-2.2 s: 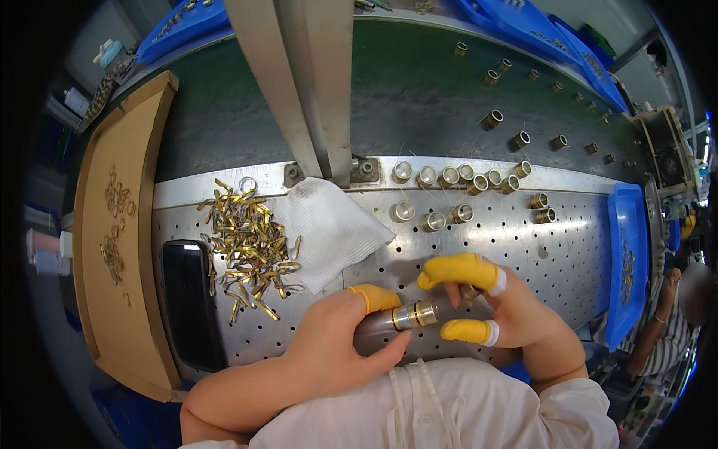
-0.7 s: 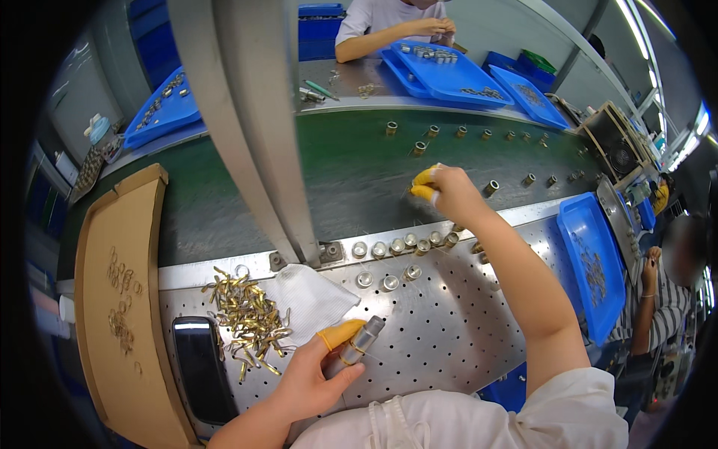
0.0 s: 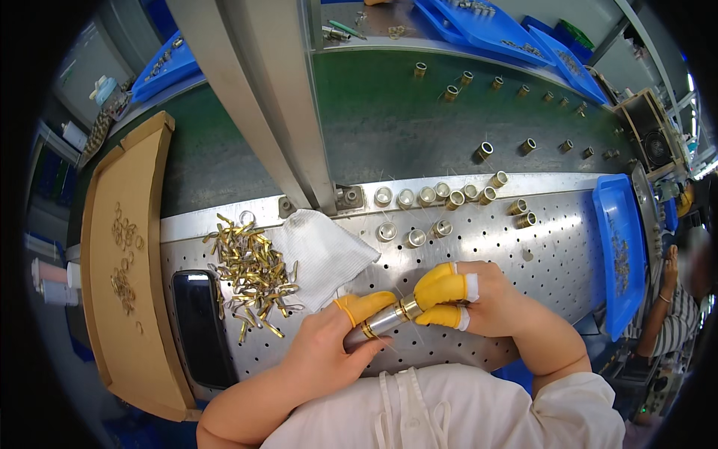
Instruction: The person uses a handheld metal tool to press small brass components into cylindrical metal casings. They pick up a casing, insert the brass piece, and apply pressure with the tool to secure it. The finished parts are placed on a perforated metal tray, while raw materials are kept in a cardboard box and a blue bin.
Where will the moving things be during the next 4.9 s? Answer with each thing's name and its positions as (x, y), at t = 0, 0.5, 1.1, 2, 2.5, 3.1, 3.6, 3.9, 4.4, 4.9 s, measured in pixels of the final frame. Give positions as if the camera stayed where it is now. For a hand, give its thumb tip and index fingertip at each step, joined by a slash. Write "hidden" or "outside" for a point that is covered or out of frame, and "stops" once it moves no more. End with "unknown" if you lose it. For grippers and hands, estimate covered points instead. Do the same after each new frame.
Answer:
metal casing: (411, 306) (409, 307) (413, 325) hidden hidden hidden hidden hidden hidden hidden
metal casing: (420, 70) (420, 70) (420, 70) (396, 81) (404, 303) (405, 307) (411, 323) (442, 300) hidden hidden
metal casing: (484, 150) (484, 150) (484, 150) (484, 150) (484, 150) (484, 150) (484, 150) (484, 150) (460, 151) (404, 310)
left hand: (386, 340)/(383, 299) (398, 353)/(384, 303) (399, 353)/(389, 303) (378, 331)/(373, 302) (382, 324)/(375, 298) (374, 327)/(370, 301) (390, 342)/(384, 308) (402, 339)/(389, 292) (381, 330)/(377, 303) (386, 330)/(380, 306)
right hand: (423, 322)/(421, 301) (420, 319)/(411, 298) (407, 343)/(392, 320) (406, 85)/(402, 80) (418, 315)/(419, 296) (411, 321)/(402, 291) (411, 340)/(402, 314) (430, 317)/(417, 290) (472, 151)/(469, 144) (420, 325)/(419, 308)

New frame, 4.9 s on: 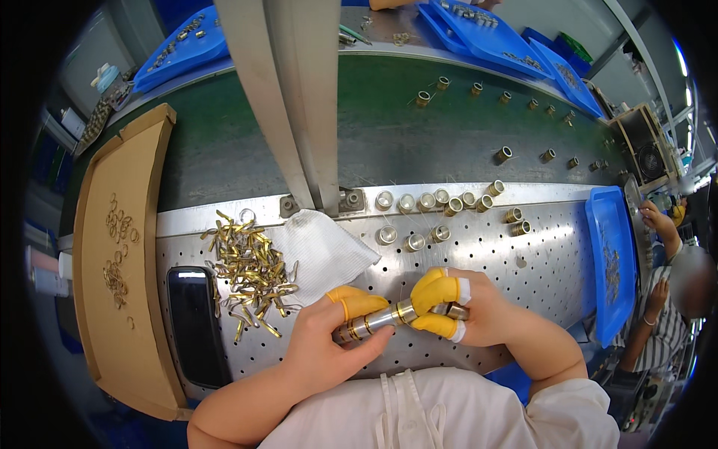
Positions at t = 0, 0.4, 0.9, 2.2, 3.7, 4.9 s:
cylindrical metal rod tool: (368, 324) (378, 319) (379, 332) (75, 272) (79, 296) (378, 320)
metal casing: (407, 310) (408, 307) (413, 324) hidden hidden hidden
metal casing: (423, 99) (423, 99) (423, 99) (423, 99) (423, 99) (422, 314)
left hand: (386, 331)/(380, 307) (384, 327)/(379, 303) (388, 344)/(380, 313) (75, 292)/(65, 265) (77, 306)/(81, 275) (377, 338)/(375, 306)
right hand: (419, 326)/(418, 310) (413, 313)/(413, 298) (410, 336)/(404, 311) (526, 338)/(530, 333) (542, 252)/(531, 236) (429, 314)/(426, 293)

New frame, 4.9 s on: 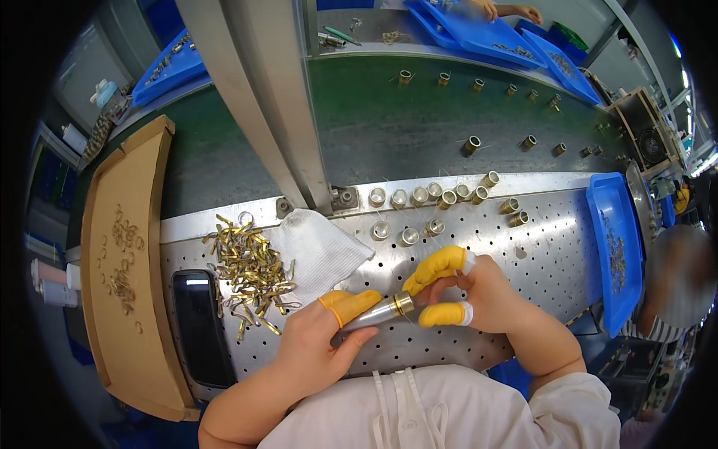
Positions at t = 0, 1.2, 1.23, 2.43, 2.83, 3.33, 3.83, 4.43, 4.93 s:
cylindrical metal rod tool: (372, 314) (379, 315) (376, 314) (369, 320) (370, 329) (369, 321) (357, 309) (370, 318) (366, 319)
metal casing: (405, 77) (405, 77) (405, 77) (403, 301) (405, 313) (499, 167) hidden hidden hidden
metal casing: (471, 145) (471, 145) (471, 145) (471, 145) (471, 145) (471, 145) (410, 206) (406, 302) (402, 305)
left hand: (373, 333)/(369, 300) (373, 318)/(360, 268) (370, 319)/(357, 270) (373, 336)/(359, 305) (376, 342)/(368, 309) (376, 335)/(360, 295) (361, 327)/(338, 281) (368, 332)/(355, 298) (369, 332)/(355, 298)
right hand: (422, 307)/(419, 286) (423, 84)/(423, 83) (415, 82)/(416, 78) (410, 317)/(408, 303) (407, 337)/(396, 311) (508, 143)/(484, 145) (425, 206)/(419, 202) (409, 303)/(408, 296) (411, 325)/(404, 295)

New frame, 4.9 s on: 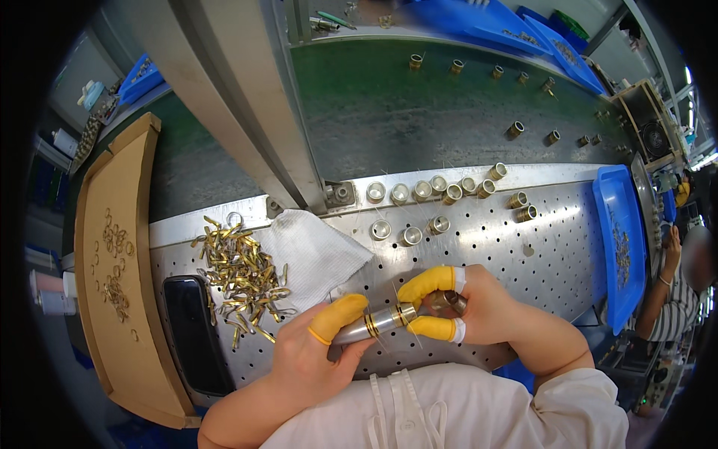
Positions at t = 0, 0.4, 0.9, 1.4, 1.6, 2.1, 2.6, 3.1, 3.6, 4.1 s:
cylindrical metal rod tool: (367, 327) (374, 330) (372, 326) (344, 306) (356, 317) (355, 325) (365, 329) stops
metal casing: (415, 62) (415, 62) (415, 62) (363, 159) (402, 297) (401, 313) (412, 318) (408, 309) (410, 313) (414, 313)
left hand: (370, 340)/(355, 305) (376, 339)/(367, 311) (363, 330)/(357, 292) (351, 325)/(322, 282) (362, 334)/(338, 286) (368, 337)/(346, 298) (372, 340)/(355, 306) (371, 340)/(358, 306) (374, 345)/(381, 324) (374, 347)/(386, 330)
right hand: (415, 332)/(407, 300) (404, 346)/(392, 303) (436, 62)/(432, 59) (386, 158)/(379, 159) (422, 292)/(413, 281) (423, 318)/(418, 292) (416, 331)/(407, 304) (418, 316)/(410, 290) (420, 333)/(409, 300) (417, 335)/(408, 304)

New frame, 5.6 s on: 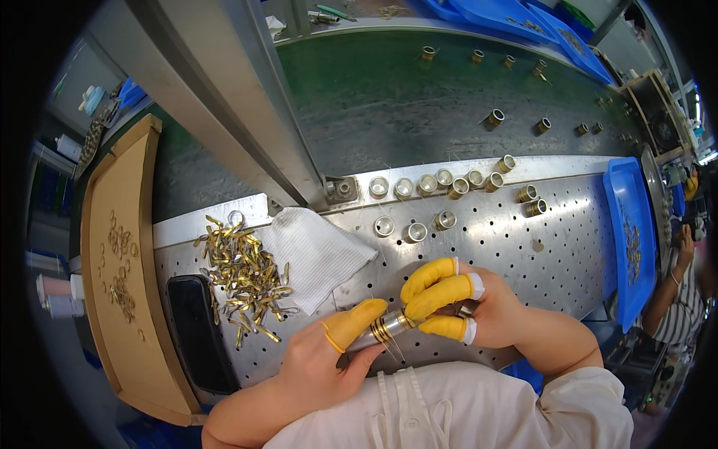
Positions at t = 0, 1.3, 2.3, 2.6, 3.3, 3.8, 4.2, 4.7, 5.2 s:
cylindrical metal rod tool: (375, 332) (201, 349) (320, 355) (363, 324) (363, 320) (383, 331) (378, 340) (366, 347) (365, 349)
metal casing: (427, 53) (427, 53) (427, 53) (414, 48) (408, 324) (423, 325) (422, 333) (410, 342) (409, 346)
left hand: (380, 346)/(377, 309) (220, 353)/(177, 321) (322, 378)/(309, 326) (374, 346)/(363, 296) (371, 340)/(363, 302) (378, 341)/(380, 316) (379, 345)/(382, 319) (388, 349)/(377, 319) (391, 352)/(381, 327)
right hand: (422, 331)/(412, 297) (579, 333)/(574, 323) (515, 148)/(502, 135) (420, 54)/(420, 49) (426, 316)/(428, 291) (426, 332)/(421, 304) (410, 346)/(402, 322) (410, 351)/(397, 328) (410, 353)/(397, 337)

